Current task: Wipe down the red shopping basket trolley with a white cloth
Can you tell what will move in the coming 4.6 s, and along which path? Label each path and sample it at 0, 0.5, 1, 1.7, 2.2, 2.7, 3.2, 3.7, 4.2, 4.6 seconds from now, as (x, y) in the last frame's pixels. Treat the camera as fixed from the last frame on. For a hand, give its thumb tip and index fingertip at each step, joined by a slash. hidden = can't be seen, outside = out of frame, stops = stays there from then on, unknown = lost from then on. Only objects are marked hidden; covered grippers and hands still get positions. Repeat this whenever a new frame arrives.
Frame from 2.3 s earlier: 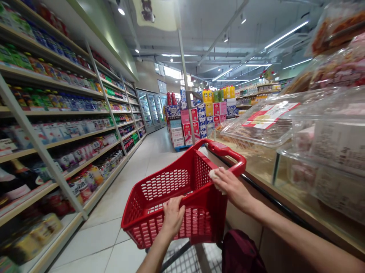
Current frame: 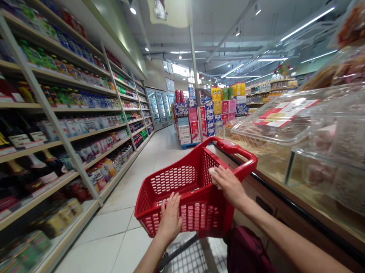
white cloth: (213, 173) (208, 187) (175, 200) (187, 195) (177, 200) (168, 202) (153, 206) (158, 206) (160, 204) (158, 207)
left hand: (174, 218)/(180, 196) (204, 192)/(203, 180) (178, 203)/(180, 193) (183, 203)/(188, 193) (171, 209)/(177, 199) (164, 212)/(169, 201) (152, 220)/(159, 205) (157, 217)/(164, 204) (159, 214)/(165, 203) (156, 216)/(163, 204)
right hand: (220, 183)/(209, 176) (216, 193)/(206, 175) (215, 190)/(209, 180) (208, 195)/(201, 184) (206, 195)/(200, 184) (204, 196)/(199, 184) stops

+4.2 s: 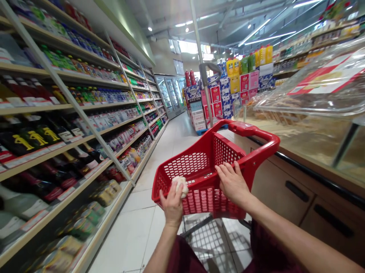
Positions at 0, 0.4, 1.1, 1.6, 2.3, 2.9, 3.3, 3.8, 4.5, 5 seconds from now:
white cloth: (181, 186) (179, 188) (199, 179) (193, 182) (192, 182) (187, 184) (192, 181) (219, 168) (213, 169) (211, 170)
left hand: (181, 194)/(185, 184) (178, 196)/(183, 186) (195, 187)/(199, 178) (189, 190)/(193, 180) (186, 193)/(191, 183) (182, 196)/(186, 185) (185, 193)/(190, 181) (214, 178)/(219, 169) (206, 179)/(211, 169) (205, 182)/(210, 173)
right hand: (222, 179)/(216, 167) (223, 179)/(217, 167) (219, 177)/(214, 165) (219, 177)/(214, 165) (219, 177)/(213, 165) (221, 177)/(215, 165) (223, 174)/(217, 161) (235, 162)/(229, 152) (236, 162)/(233, 151) (234, 165)/(228, 156)

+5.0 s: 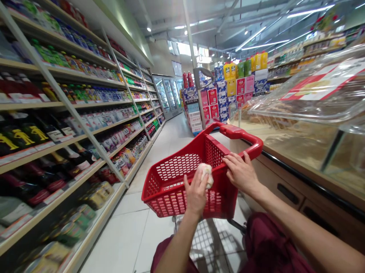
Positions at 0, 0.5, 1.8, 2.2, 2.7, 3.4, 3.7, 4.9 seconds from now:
white cloth: (205, 174) (194, 181) (154, 196) (156, 195) (163, 192) (189, 182) (194, 178) (193, 180)
left hand: (200, 186)/(205, 176) (188, 191)/(193, 182) (156, 204)/(159, 191) (155, 204)/(159, 191) (163, 200)/(168, 187) (187, 190)/(192, 179) (189, 188)/(194, 177) (194, 187)/(199, 176)
right hand: (228, 169)/(222, 160) (215, 177)/(209, 169) (215, 179)/(210, 168) (216, 180)/(211, 168) (216, 180)/(210, 169) (224, 175)/(219, 162) (235, 163)/(229, 152) (240, 160)/(233, 149)

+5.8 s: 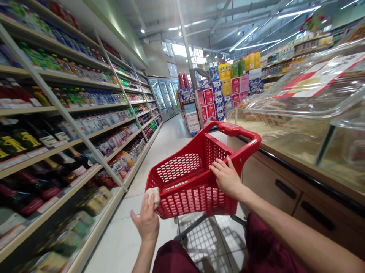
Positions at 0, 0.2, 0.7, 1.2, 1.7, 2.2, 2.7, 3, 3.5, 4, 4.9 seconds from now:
white cloth: (153, 196) (170, 188) (170, 190) (174, 189) (175, 188) (168, 189) (183, 183) (200, 175) (199, 177) (198, 178) (179, 215)
left hand: (156, 206)/(159, 192) (170, 200)/(174, 187) (169, 201)/(174, 188) (172, 200)/(177, 188) (173, 199)/(177, 187) (169, 198)/(172, 186) (181, 191)/(185, 179) (192, 186)/(198, 175) (192, 189)/(197, 177) (194, 192)/(192, 176) (146, 213)/(156, 196)
right hand: (217, 174)/(209, 167) (216, 175)/(209, 167) (216, 176)/(209, 167) (217, 176)/(210, 167) (217, 176)/(210, 167) (218, 176)/(211, 165) (227, 166)/(221, 156) (233, 164)/(225, 154) (233, 166)/(225, 155) (204, 194)/(192, 178) (173, 224)/(168, 221)

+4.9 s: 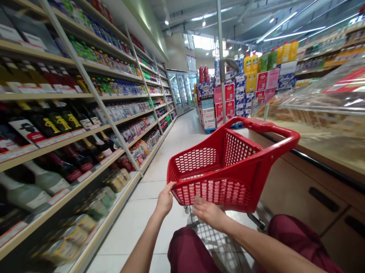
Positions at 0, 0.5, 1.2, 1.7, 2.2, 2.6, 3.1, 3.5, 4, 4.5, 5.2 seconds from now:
white cloth: (198, 202) (199, 190) (225, 187) (237, 183) (253, 154) (268, 155) (264, 150) (243, 154) (219, 170) (196, 192) (197, 175)
left hand: (167, 195)/(176, 182) (173, 191)/(179, 178) (196, 186)/(201, 173) (207, 184)/(211, 169) (210, 183)/(214, 168) (201, 184)/(205, 170) (193, 185)/(196, 171) (187, 187)/(190, 173) (180, 191)/(185, 176) (169, 196)/(175, 181) (176, 192)/(180, 178)
right hand: (192, 209)/(187, 206) (200, 200)/(194, 196) (223, 192)/(216, 187) (238, 187)/(230, 181) (262, 168)/(251, 162) (280, 165)/(266, 158) (272, 167)/(260, 161) (251, 172)/(241, 166) (224, 185)/(216, 182) (195, 200)/(192, 198) (202, 191)/(196, 187)

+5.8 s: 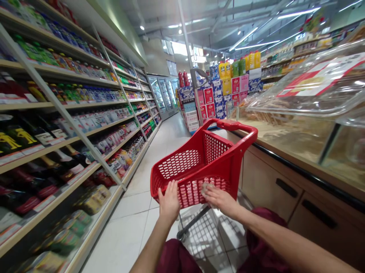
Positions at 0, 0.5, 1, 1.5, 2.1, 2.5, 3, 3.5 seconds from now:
white cloth: (206, 189) (213, 174) (244, 134) (237, 133) (234, 131) (216, 143) (228, 135) (212, 149)
left hand: (174, 196)/(177, 181) (173, 194)/(177, 180) (175, 193)/(178, 179) (176, 190)/(180, 177) (176, 188)/(180, 175) (177, 188)/(180, 175) stops
right hand: (206, 195)/(200, 192) (216, 180)/(209, 177) (240, 139)/(233, 136) (239, 137)/(231, 134) (234, 133)/(228, 131) (220, 144)/(215, 142) (229, 142)/(226, 137) (220, 152)/(211, 149)

